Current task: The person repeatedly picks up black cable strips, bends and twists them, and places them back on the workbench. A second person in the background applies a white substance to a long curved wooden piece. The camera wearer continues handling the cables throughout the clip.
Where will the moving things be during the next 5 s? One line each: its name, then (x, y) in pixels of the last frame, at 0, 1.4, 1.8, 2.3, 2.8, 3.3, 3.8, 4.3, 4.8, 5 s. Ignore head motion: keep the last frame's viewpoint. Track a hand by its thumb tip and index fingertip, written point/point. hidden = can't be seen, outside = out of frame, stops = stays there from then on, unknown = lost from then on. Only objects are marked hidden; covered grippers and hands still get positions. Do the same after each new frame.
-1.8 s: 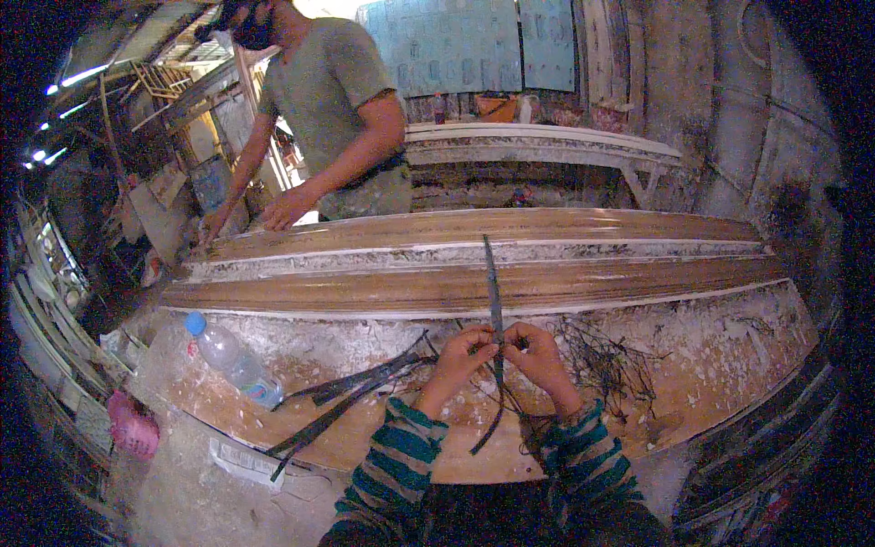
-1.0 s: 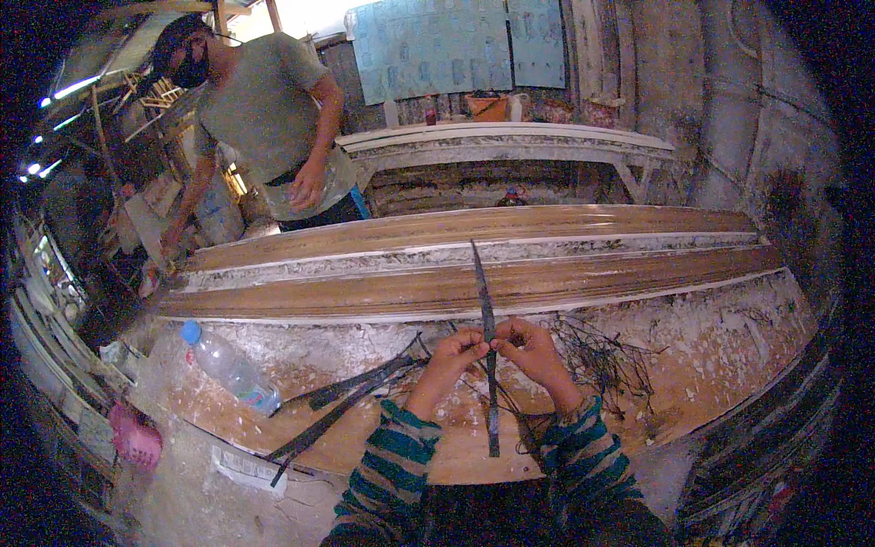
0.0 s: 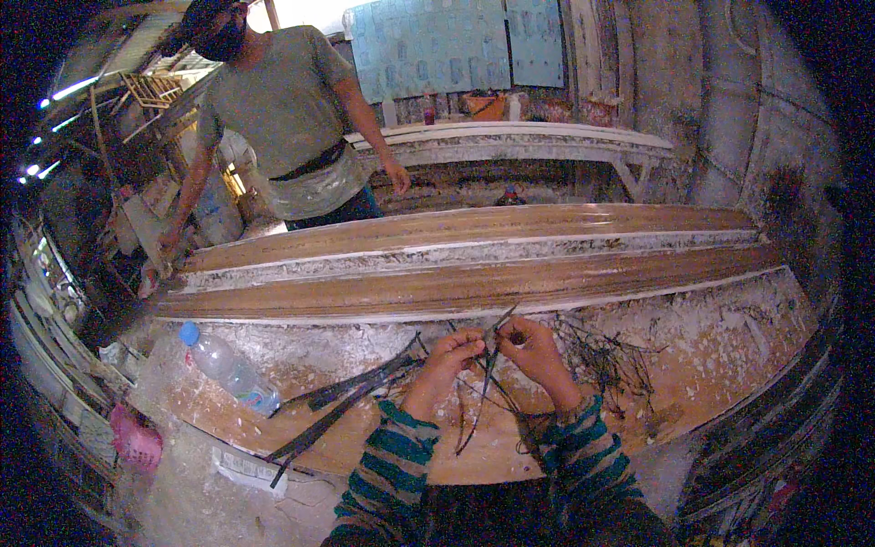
flat black cable strip: (489, 362) (223, 469) (463, 384) (493, 312) (468, 315) (470, 306) (481, 301) (482, 253) (464, 280) (464, 295)
left hand: (481, 343)/(484, 341) (161, 446)/(154, 420) (450, 362)/(446, 358) (457, 320)/(459, 312) (417, 312)/(420, 305) (402, 310)/(404, 301) (412, 316)/(412, 309) (424, 312)/(425, 311) (480, 337)/(478, 340) (480, 336)/(478, 340)
right hand: (501, 342)/(502, 339) (487, 376)/(493, 369) (489, 348)/(492, 344) (552, 296)/(524, 305) (512, 328)/(505, 324) (549, 316)/(541, 315) (580, 305)/(573, 299) (538, 320)/(533, 315) (499, 337)/(499, 334) (494, 343)/(496, 339)

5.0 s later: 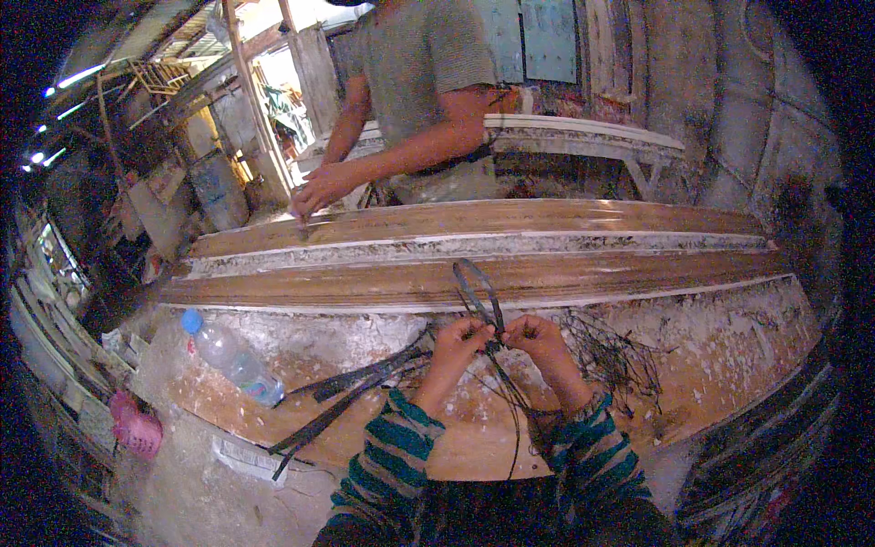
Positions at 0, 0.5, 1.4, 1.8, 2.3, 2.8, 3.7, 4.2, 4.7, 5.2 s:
flat black cable strip: (477, 287) (485, 291) (460, 294) (458, 294) (464, 312) (461, 301) (484, 291) (463, 289) (472, 292) (488, 291)
left hand: (492, 330)/(489, 334) (496, 335)/(496, 334) (483, 323)/(485, 330) (481, 322)/(484, 330) (494, 333)/(495, 332) (490, 329)/(486, 331) (490, 332)/(481, 333) (479, 328)/(472, 326) (490, 332)/(484, 331) (494, 334)/(491, 332)
right hand: (506, 337)/(508, 334) (506, 339)/(510, 338) (506, 340)/(501, 330) (499, 345)/(496, 331) (509, 327)/(511, 330) (502, 338)/(499, 333) (497, 340)/(498, 345) (493, 346)/(496, 349) (503, 334)/(501, 338) (506, 330)/(508, 331)

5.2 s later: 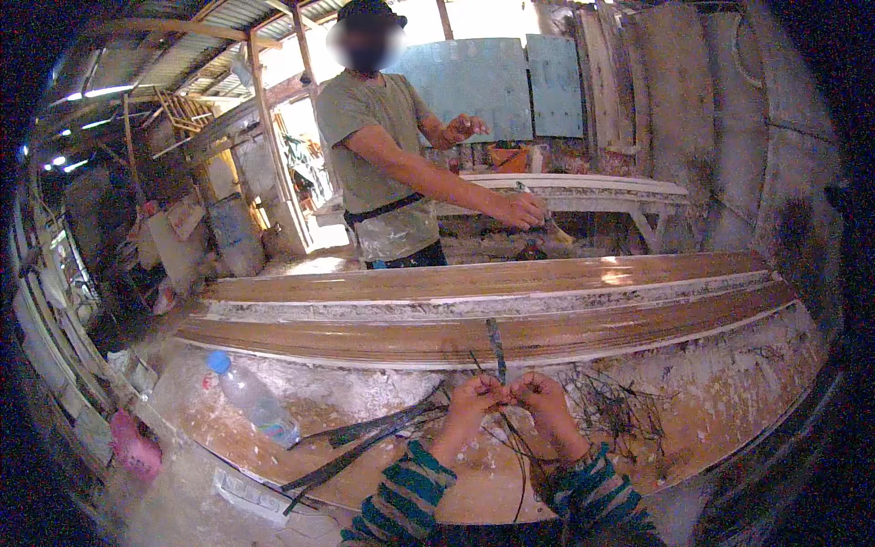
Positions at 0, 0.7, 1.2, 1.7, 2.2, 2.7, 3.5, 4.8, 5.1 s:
flat black cable strip: (498, 350) (507, 360) (521, 361) (533, 361) (520, 371) (512, 389) stops

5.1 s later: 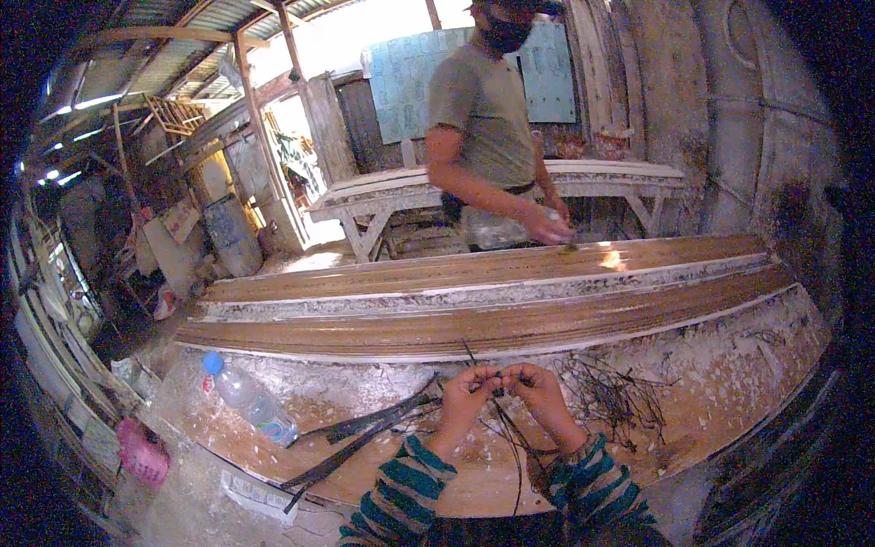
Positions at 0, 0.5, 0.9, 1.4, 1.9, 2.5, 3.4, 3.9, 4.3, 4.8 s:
left hand: (498, 380)/(496, 373) (495, 380)/(495, 377) (498, 383)/(495, 379) (485, 376)/(481, 365) (501, 386)/(501, 380) (491, 380)/(491, 379) (503, 386)/(501, 369) (486, 377)/(487, 368) (476, 373)/(477, 367) (470, 367)/(470, 365)
right hand: (507, 381)/(503, 379) (507, 380)/(504, 373) (505, 384)/(500, 376) (503, 383)/(504, 369) (502, 382)/(504, 370) (502, 389)/(512, 384) (520, 366)/(525, 367) (540, 356)/(540, 351) (538, 358)/(521, 355) (521, 370)/(513, 367)

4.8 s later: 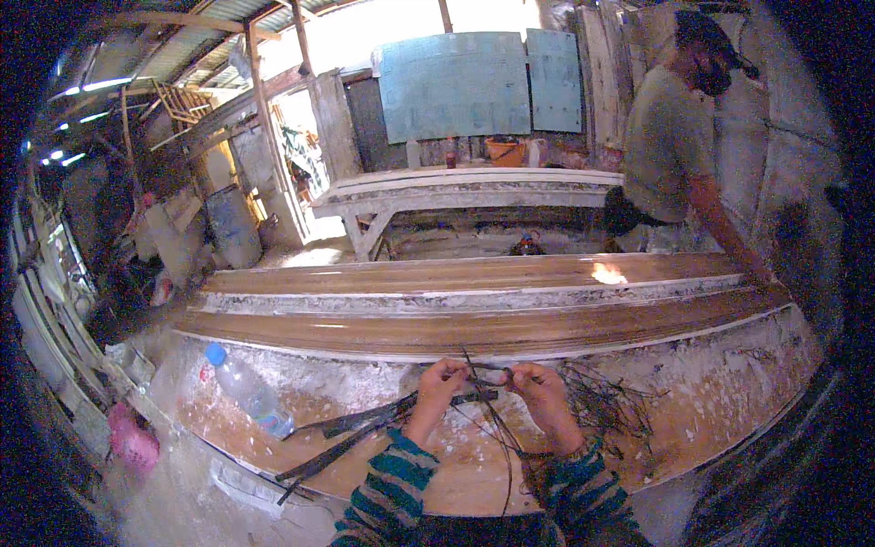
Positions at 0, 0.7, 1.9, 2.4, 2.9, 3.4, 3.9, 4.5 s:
flat black cable strip: (485, 375) (502, 383) (491, 379) (517, 384) (467, 379) (489, 370) (514, 384) (461, 381)
left hand: (466, 369)/(466, 367) (490, 392)/(480, 394) (475, 380)/(472, 381) (503, 408)/(493, 407) (450, 365)/(447, 361) (473, 378)/(468, 376) (501, 411)/(494, 410) (448, 366)/(447, 364)
right hand: (516, 375)/(508, 372) (513, 382)/(523, 365) (501, 395)/(506, 393) (539, 364)/(544, 361) (490, 410)/(484, 403) (500, 395)/(506, 394) (530, 365)/(535, 356) (483, 420)/(479, 417)

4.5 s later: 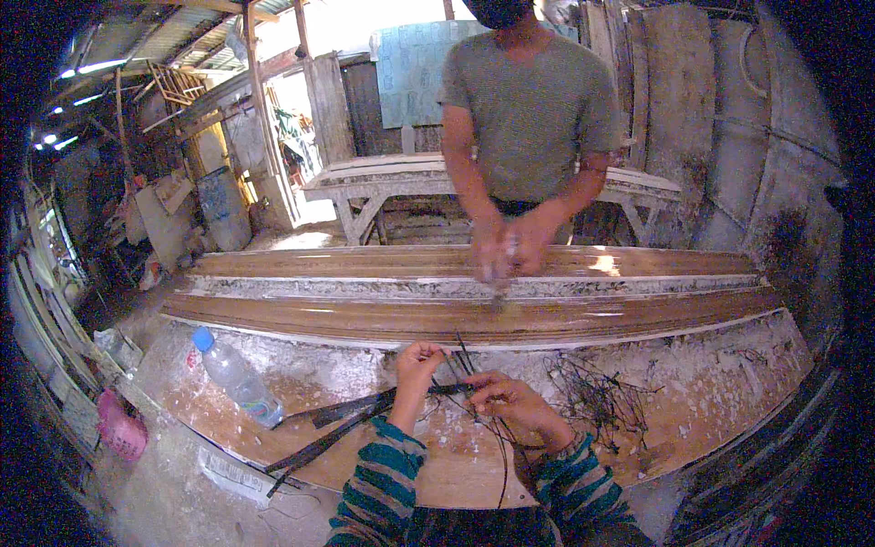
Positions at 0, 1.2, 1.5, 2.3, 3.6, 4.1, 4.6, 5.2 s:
flat black cable strip: (457, 371) (467, 367) (458, 372) (506, 379) (489, 367) (527, 380) (503, 359) (465, 371)
left hand: (442, 354)/(442, 352) (446, 352)/(443, 353) (446, 354)/(444, 351) (503, 410)/(501, 405) (474, 369)/(472, 368) (519, 410)/(515, 408) (475, 365)/(475, 366) (449, 352)/(447, 352)
right hand: (479, 410)/(475, 408) (493, 386)/(490, 380) (480, 405)/(474, 403) (519, 368)/(517, 361) (501, 375)/(513, 378) (532, 359)/(540, 362) (525, 357)/(528, 355) (480, 409)/(477, 400)

